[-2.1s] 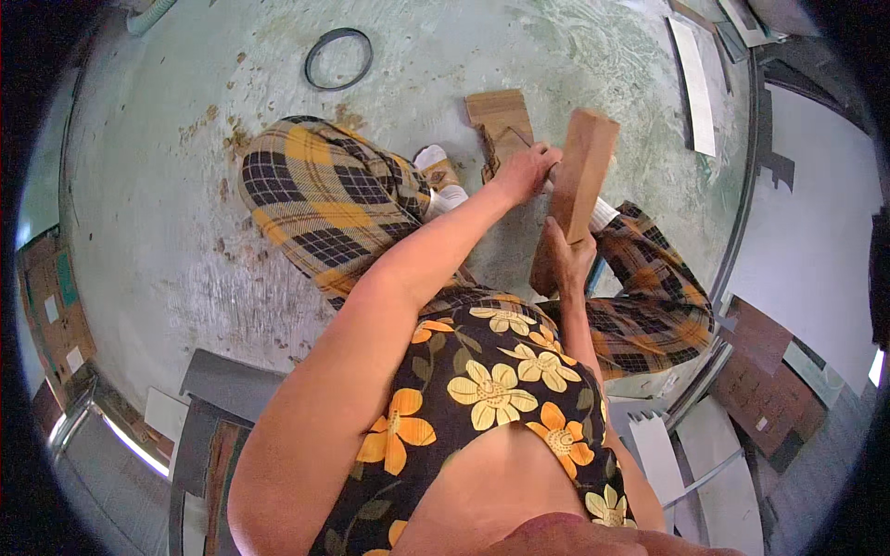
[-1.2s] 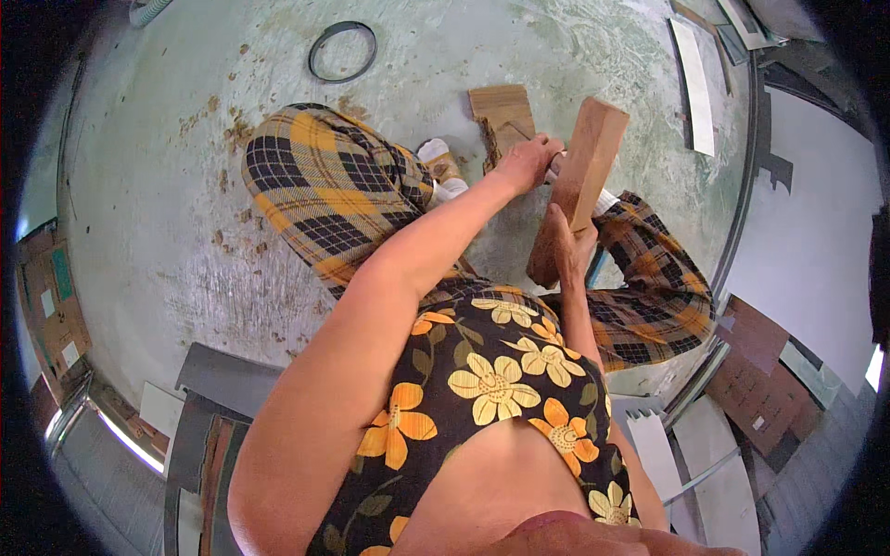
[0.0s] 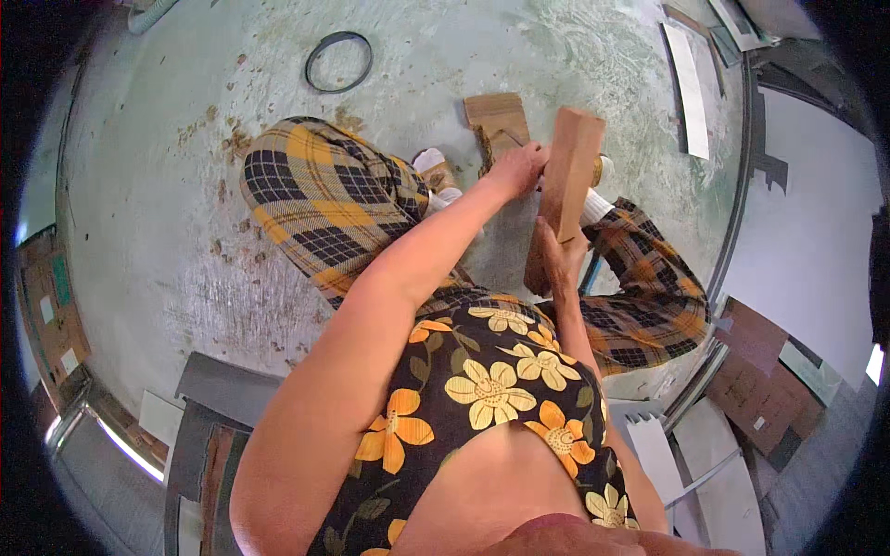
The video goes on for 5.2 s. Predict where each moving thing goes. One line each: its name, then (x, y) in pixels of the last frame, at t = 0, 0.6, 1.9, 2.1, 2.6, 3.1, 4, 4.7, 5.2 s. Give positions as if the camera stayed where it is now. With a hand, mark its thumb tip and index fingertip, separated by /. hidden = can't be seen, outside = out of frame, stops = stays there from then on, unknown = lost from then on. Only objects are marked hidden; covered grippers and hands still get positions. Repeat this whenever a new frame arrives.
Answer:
long wooden block mallet: (565, 197) (609, 190) (577, 191) (573, 187) (600, 187) (607, 187) (597, 190) (554, 194) (542, 162)
wood-handled chisel: (534, 161) (537, 157) (536, 159) (535, 158) (533, 159) (533, 158) (509, 92) (450, 108) (457, 117)
left hand: (538, 166)/(549, 151) (534, 161)/(547, 144) (530, 165)/(545, 147) (529, 166)/(542, 148) (528, 162)/(539, 145) (529, 160)/(540, 144) (515, 97)/(516, 78) (471, 115)/(473, 95) (457, 136)/(451, 125)
right hand: (542, 218)/(551, 214) (563, 214)/(573, 207) (547, 218)/(557, 214) (545, 216)/(554, 212) (562, 215)/(572, 209) (555, 215)/(565, 210) (568, 210)/(570, 207) (547, 198)/(538, 199) (537, 157)/(527, 162)

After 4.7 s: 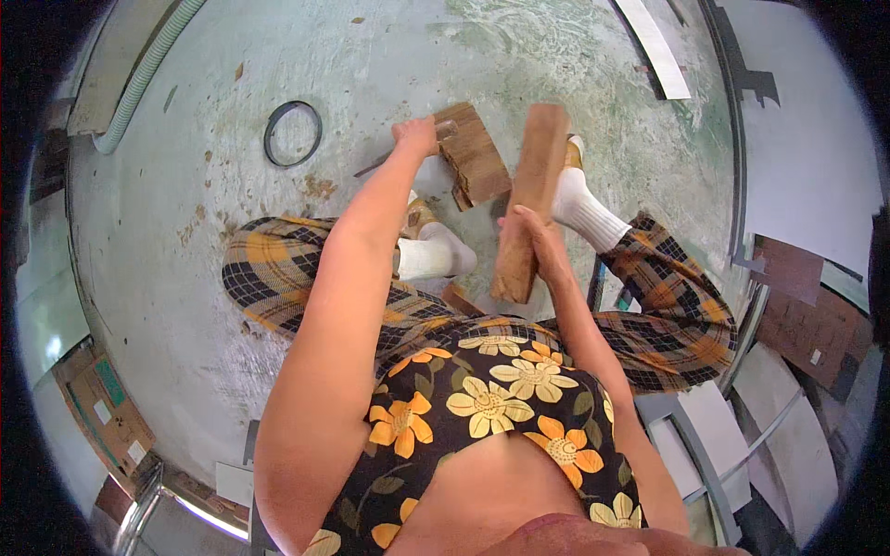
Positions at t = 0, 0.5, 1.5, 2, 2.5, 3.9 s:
long wooden block mallet: (530, 202) (514, 169) (555, 141) (616, 154) (602, 156) (611, 154)
wood-handled chisel: (410, 145) (418, 151) (431, 130) (485, 130) (468, 141) (484, 135)
notched wooden board: (471, 154) (465, 159) (476, 177) stops
left hand: (432, 144)/(427, 123) (424, 170)/(416, 161) (449, 146)/(431, 141) (505, 134)/(485, 118) (485, 151)/(470, 129) (500, 142)/(487, 120)
right hand: (522, 209)/(517, 211) (505, 166)/(500, 172) (543, 139)/(536, 140) (601, 155)/(594, 150) (585, 164)/(579, 161) (590, 163)/(613, 128)

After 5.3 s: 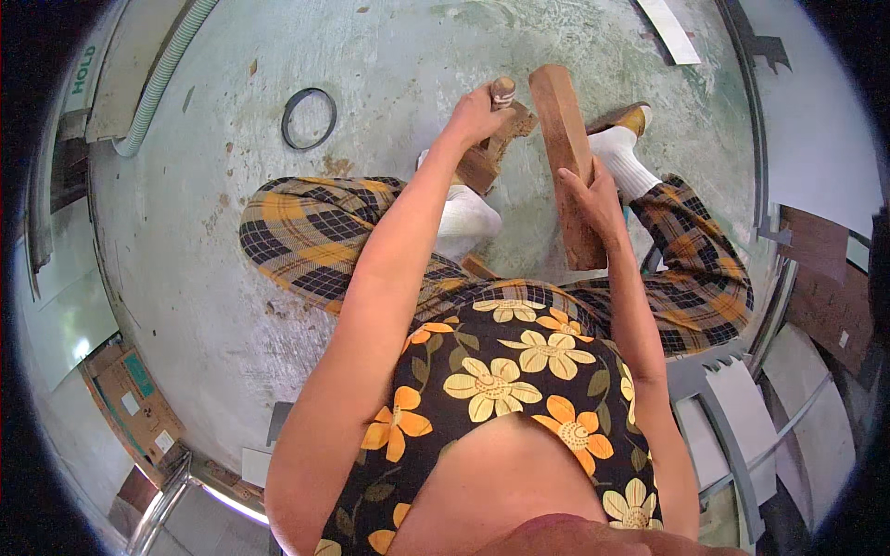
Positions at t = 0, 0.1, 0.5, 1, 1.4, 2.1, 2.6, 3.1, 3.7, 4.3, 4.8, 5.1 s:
long wooden block mallet: (569, 164) (570, 162) (589, 109) (585, 89) (586, 88) (561, 100) (584, 111) (556, 153) (560, 164) (560, 163) (555, 178) (546, 174)
wood-handled chisel: (495, 103) (498, 103) (497, 102) (500, 101) (505, 102) (509, 102) (492, 95) (454, 112) (478, 133) (483, 119) (464, 130) (464, 130)
left hand: (513, 113)/(499, 94) (515, 113)/(500, 93) (511, 113)/(502, 93) (510, 114)/(503, 94) (518, 116)/(511, 92) (516, 111)/(511, 95) (503, 104)/(489, 88) (446, 95)/(448, 106) (463, 118)/(465, 129) (472, 117)/(471, 123) (453, 99)/(447, 95) (453, 85)/(445, 64)
right hand: (561, 171)/(574, 154) (563, 169)/(576, 152) (578, 121)/(593, 101) (570, 88)/(581, 69) (563, 88)/(580, 71) (547, 107)/(560, 93) (569, 120)/(583, 117) (551, 188)/(576, 164) (556, 196)/(582, 173) (559, 196)/(579, 174) (534, 146)/(556, 127) (535, 172)/(561, 152)

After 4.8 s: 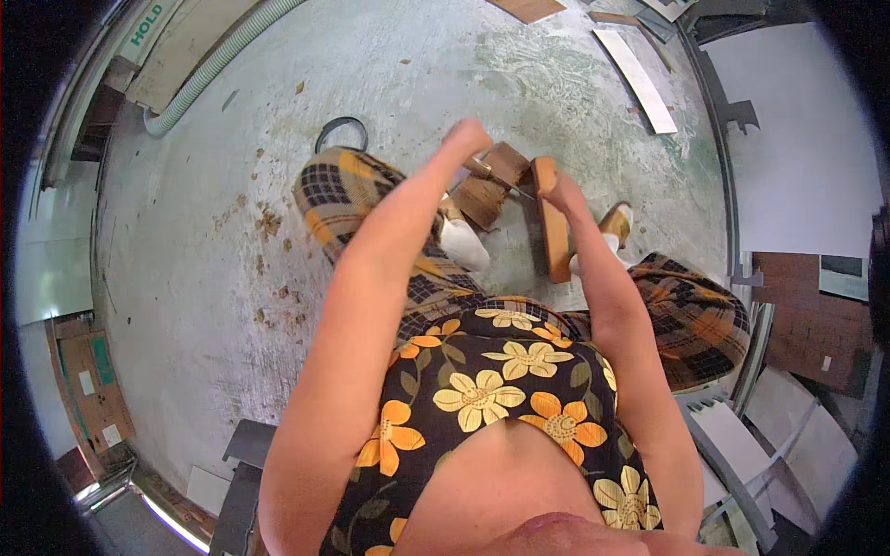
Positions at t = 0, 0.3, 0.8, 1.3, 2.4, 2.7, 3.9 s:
left hand: (474, 147)/(469, 144) (481, 128)/(476, 112) (496, 148)/(499, 124) (541, 157)/(537, 154) (98, 370)/(105, 384) (96, 432)/(105, 445) (100, 502)/(106, 510)
right hand: (536, 196)/(554, 182) (533, 221)/(557, 207) (507, 86)/(529, 70) (487, 75)/(503, 58) (212, 67)/(227, 45) (146, 118)/(151, 97) (48, 368)/(52, 352)

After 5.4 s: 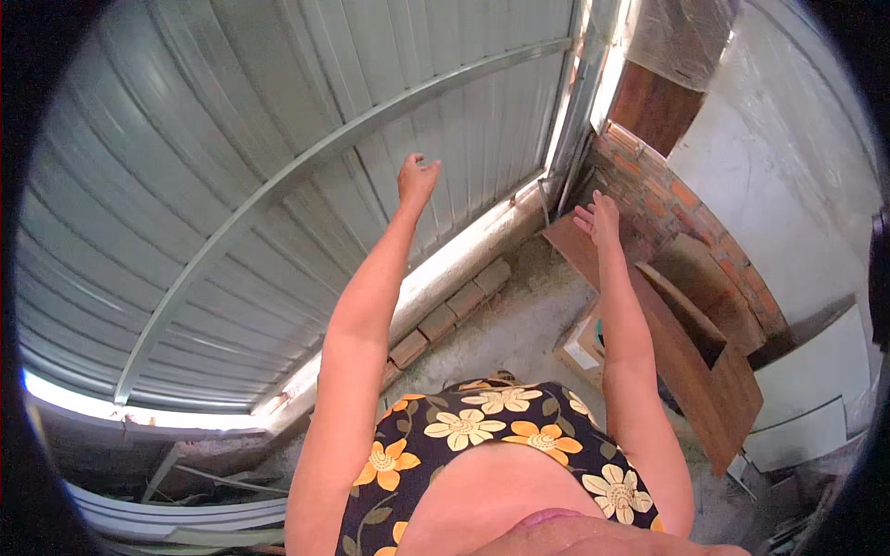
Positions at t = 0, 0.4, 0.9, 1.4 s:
corrugated metal gate panel: (299, 181) (299, 181) (338, 182) (315, 196)
left hand: (435, 165)/(419, 160) (417, 101)/(407, 119) (412, 98)/(415, 110) (388, 110)/(396, 122)
right hand: (594, 191)/(600, 196) (530, 97)/(528, 105) (500, 62)/(494, 73) (482, 70)/(478, 84)

